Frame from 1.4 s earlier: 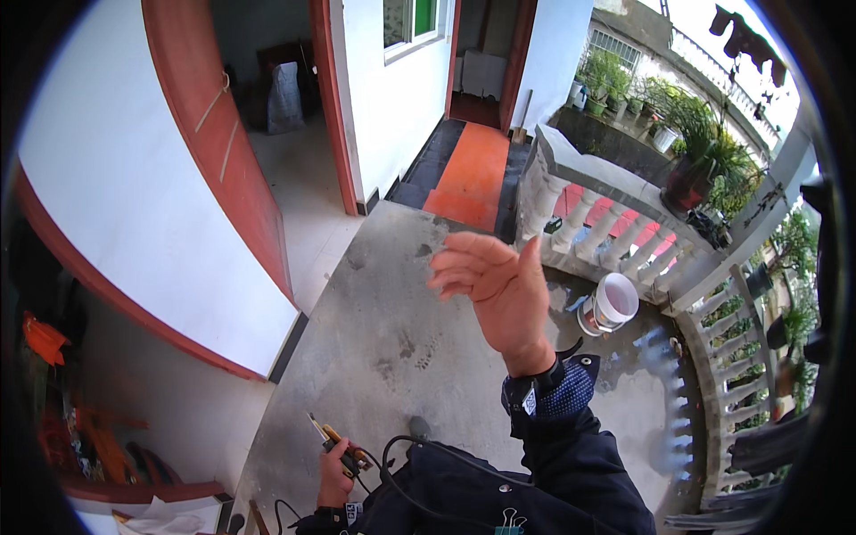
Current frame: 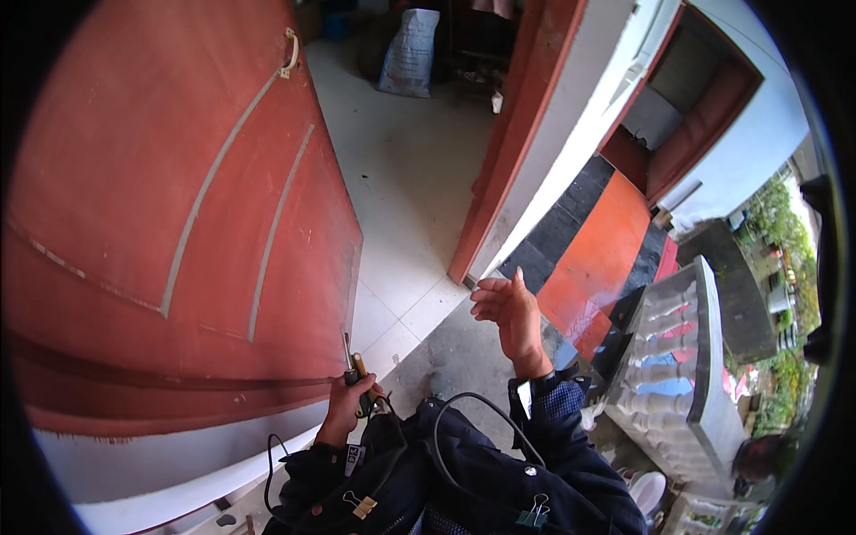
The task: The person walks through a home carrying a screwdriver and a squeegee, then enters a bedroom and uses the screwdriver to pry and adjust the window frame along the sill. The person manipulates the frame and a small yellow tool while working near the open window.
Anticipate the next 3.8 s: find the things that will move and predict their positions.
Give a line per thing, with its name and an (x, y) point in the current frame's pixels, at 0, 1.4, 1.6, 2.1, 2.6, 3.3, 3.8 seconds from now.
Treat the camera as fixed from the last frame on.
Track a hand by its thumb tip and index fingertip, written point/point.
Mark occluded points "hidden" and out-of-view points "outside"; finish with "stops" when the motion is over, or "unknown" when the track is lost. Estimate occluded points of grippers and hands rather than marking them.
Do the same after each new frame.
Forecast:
black-handled screwdriver with flat metal tool: (353, 379) hidden hidden hidden (358, 116) (351, 75) (359, 56)
small yellow brush: (361, 370) hidden hidden hidden (363, 116) (355, 74) (362, 56)
red wooden door with brass handle: (201, 214) (236, 150) (251, 160) (274, 176) (324, 153) stops
left hand: (369, 376)/(372, 382) (338, 204)/(335, 209) (341, 183)/(339, 188) (346, 165)/(343, 171) (369, 117)/(367, 119) (358, 75)/(358, 77) (364, 57)/(364, 58)
right hand: (520, 272)/(479, 286) (295, 149)/(298, 154) (310, 147)/(313, 154) (338, 147)/(337, 156) (366, 89)/(364, 97) (404, 47)/(405, 53) (430, 29)/(429, 32)

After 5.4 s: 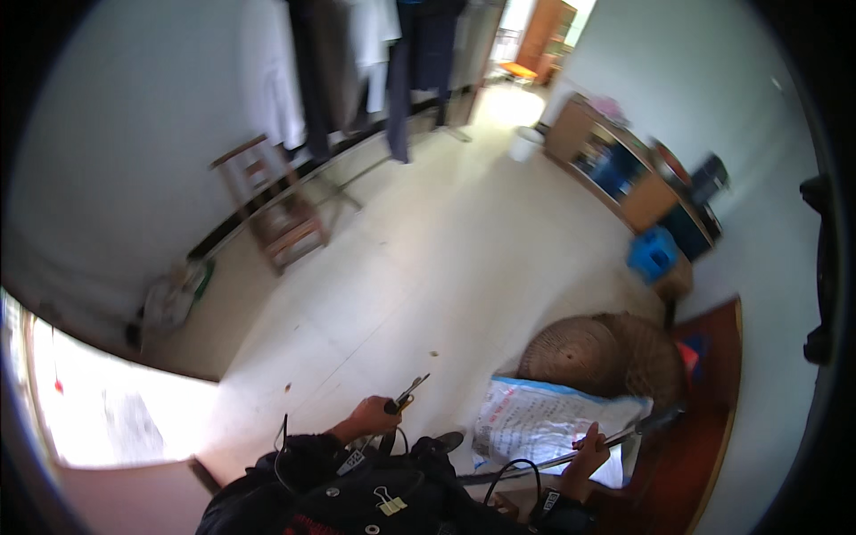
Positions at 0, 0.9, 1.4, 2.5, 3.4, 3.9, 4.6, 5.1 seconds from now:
black-handled screwdriver with flat metal tool: (396, 404) (204, 456) (177, 472) (77, 427) (44, 381) (35, 346) (41, 276) (55, 239)
small yellow brush: (407, 403) (205, 448) (175, 465) (75, 421) (45, 376) (37, 343) (42, 275) (56, 238)
long-handled black squeegee: (575, 455) (232, 341) (127, 380) (46, 358) (38, 311) (39, 281) (49, 246) (67, 220)
left hand: (399, 417)/(390, 416) (214, 452)/(217, 457) (180, 462)/(184, 465) (77, 418)/(78, 419) (45, 375)/(46, 375) (36, 342)/(38, 342) (42, 275)/(44, 274) (56, 239)/(58, 240)
right hand: (598, 426)/(584, 446) (198, 339)/(213, 346) (100, 386)/(116, 386) (30, 358)/(38, 363) (24, 304)/(28, 311) (28, 272)/(31, 281) (42, 231)/(43, 241) (63, 205)/(63, 214)

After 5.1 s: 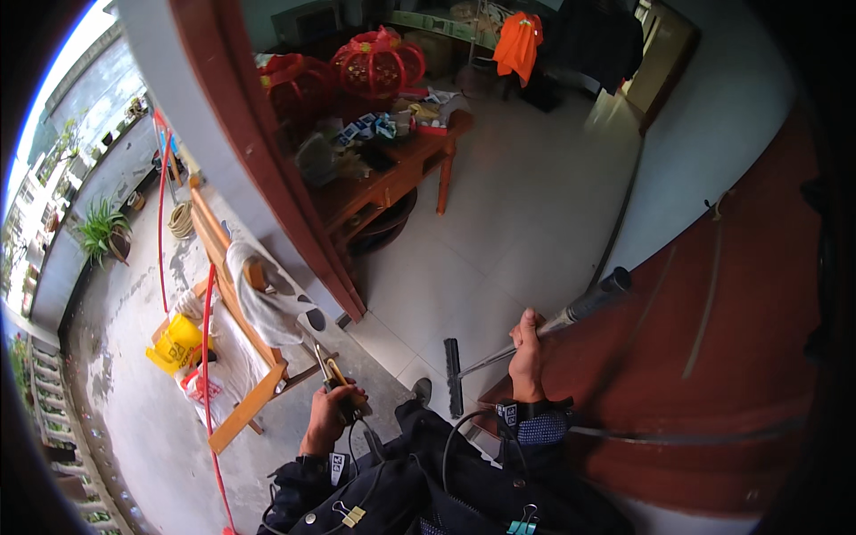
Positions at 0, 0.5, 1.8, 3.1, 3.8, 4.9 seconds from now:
black-handled screwdriver with flat metal tool: (332, 384) (380, 264) (507, 155) (601, 116) (610, 117) (610, 110)
small yellow brush: (341, 380) (390, 264) (512, 155) (604, 119) (614, 119) (614, 113)
long-handled black squeegee: (522, 342) (559, 292) (613, 169) (667, 135) (671, 124) (676, 132)
left hand: (350, 387)/(353, 383) (395, 265)/(399, 273) (519, 158)/(517, 163) (608, 122)/(606, 124) (617, 121)/(615, 124) (616, 115)/(615, 116)
right hand: (530, 308)/(524, 333) (577, 266)/(571, 286) (624, 156)/(625, 168) (669, 131)/(669, 135) (675, 120)/(674, 126) (681, 129)/(679, 133)

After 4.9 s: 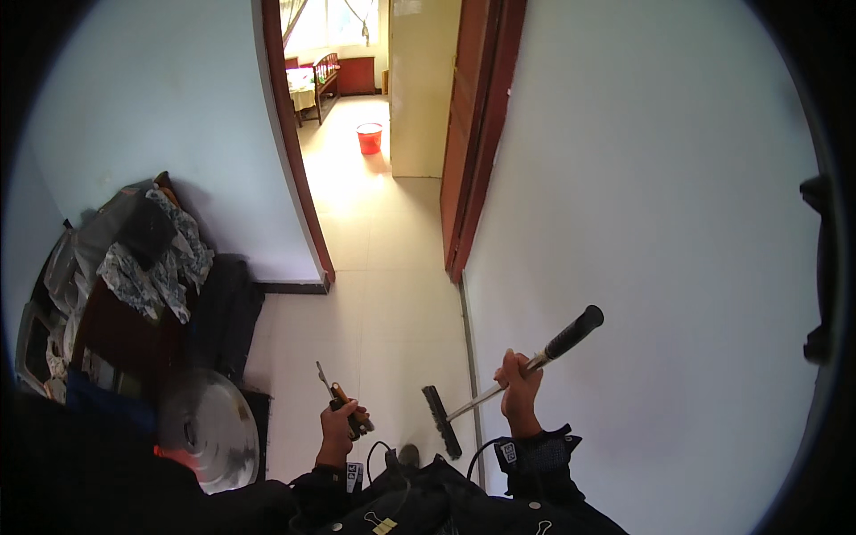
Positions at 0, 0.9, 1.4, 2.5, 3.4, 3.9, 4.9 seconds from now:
black-handled screwdriver with flat metal tool: (336, 401) (353, 361) (408, 268) (392, 157) (383, 97) (395, 79) (424, 68)
small yellow brush: (345, 399) (361, 361) (415, 266) (396, 156) (386, 98) (399, 80) (426, 69)
long-handled black squeegee: (504, 384) (555, 345) (545, 210) (457, 91) (441, 54) (442, 37) (465, 34)
left hand: (352, 401)/(354, 402) (368, 366)/(367, 366) (418, 274)/(416, 276) (402, 159)/(401, 160) (390, 99)/(389, 100) (402, 81)/(402, 82) (428, 70)/(428, 71)
right hand: (506, 350)/(511, 376) (525, 337)/(522, 357) (535, 241)/(532, 254) (462, 110)/(464, 116) (440, 72)/(439, 76) (453, 61)/(451, 64) (477, 60)/(474, 63)

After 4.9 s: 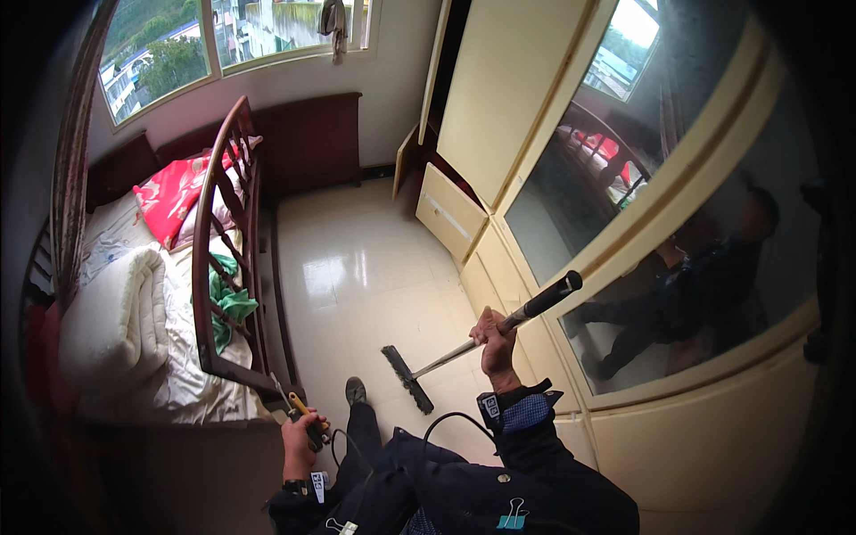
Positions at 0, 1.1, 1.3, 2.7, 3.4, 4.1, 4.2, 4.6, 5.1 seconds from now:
black-handled screwdriver with flat metal tool: (294, 413) (291, 198) (297, 188) (287, 110) (270, 97) (276, 90) (275, 91) (264, 97) (260, 99)
small yellow brush: (302, 407) (297, 197) (305, 188) (292, 110) (276, 96) (282, 88) (280, 89) (269, 96) (266, 98)
long-handled black squeegee: (475, 344) (433, 135) (443, 146) (420, 79) stops
sliding window sash: (281, 29) (281, 29) (281, 29) (281, 29) (271, 21) (266, 21) (263, 18) (251, 22) (234, 33)
knotted floral curtain: (334, 24) (334, 24) (334, 24) (334, 24) (334, 24) (397, 19) (388, 17) (341, 2) (324, 5)
left hand: (312, 412)/(312, 408) (305, 201)/(305, 202) (310, 191)/(310, 192) (297, 110)/(296, 113) (279, 94)/(279, 97) (284, 86)/(285, 89) (284, 87)/(285, 91) (273, 94)/(274, 97) (270, 97)/(270, 100)
right hand: (486, 307)/(484, 334) (459, 163)/(457, 171) (471, 168)/(471, 176) (348, 94)/(348, 98) (369, 36)/(376, 40) (328, 41)/(338, 36) (316, 42)/(323, 39) (276, 49)/(280, 44) (250, 58)/(262, 47)

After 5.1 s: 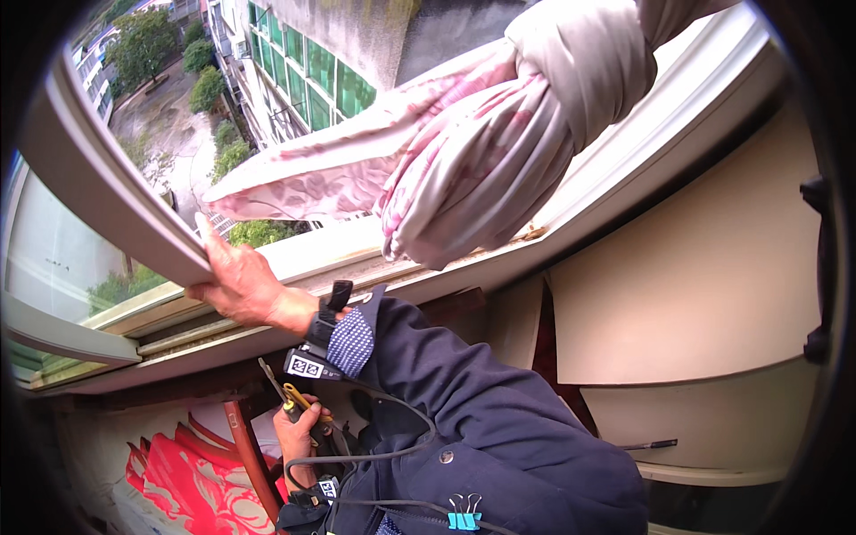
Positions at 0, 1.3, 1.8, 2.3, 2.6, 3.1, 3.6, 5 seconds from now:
black-handled screwdriver with flat metal tool: (289, 405) (284, 428) (261, 430) (272, 408) (285, 397) (268, 391) (235, 384) (201, 399)
small yellow brush: (302, 401) (289, 418) (268, 421) (284, 398) (312, 383) (305, 367) (195, 288) (160, 329)
sliding window sash: (87, 234) hidden (22, 321) stops
knotted floral curtain: (515, 120) (564, 177) stops
left hand: (316, 404)/(312, 398) (303, 426)/(305, 419) (280, 422)/(278, 414) (294, 402)/(297, 391) (311, 389)/(313, 374) (292, 374)/(293, 369) (258, 384)/(257, 388) (216, 388)/(218, 390)
right hand: (194, 293)/(211, 211) (116, 324)/(127, 275) (152, 361)/(144, 320) (275, 397)/(273, 389) (293, 374)/(298, 373) (291, 342)/(298, 342) (196, 268)/(197, 262) (167, 329)/(164, 328)

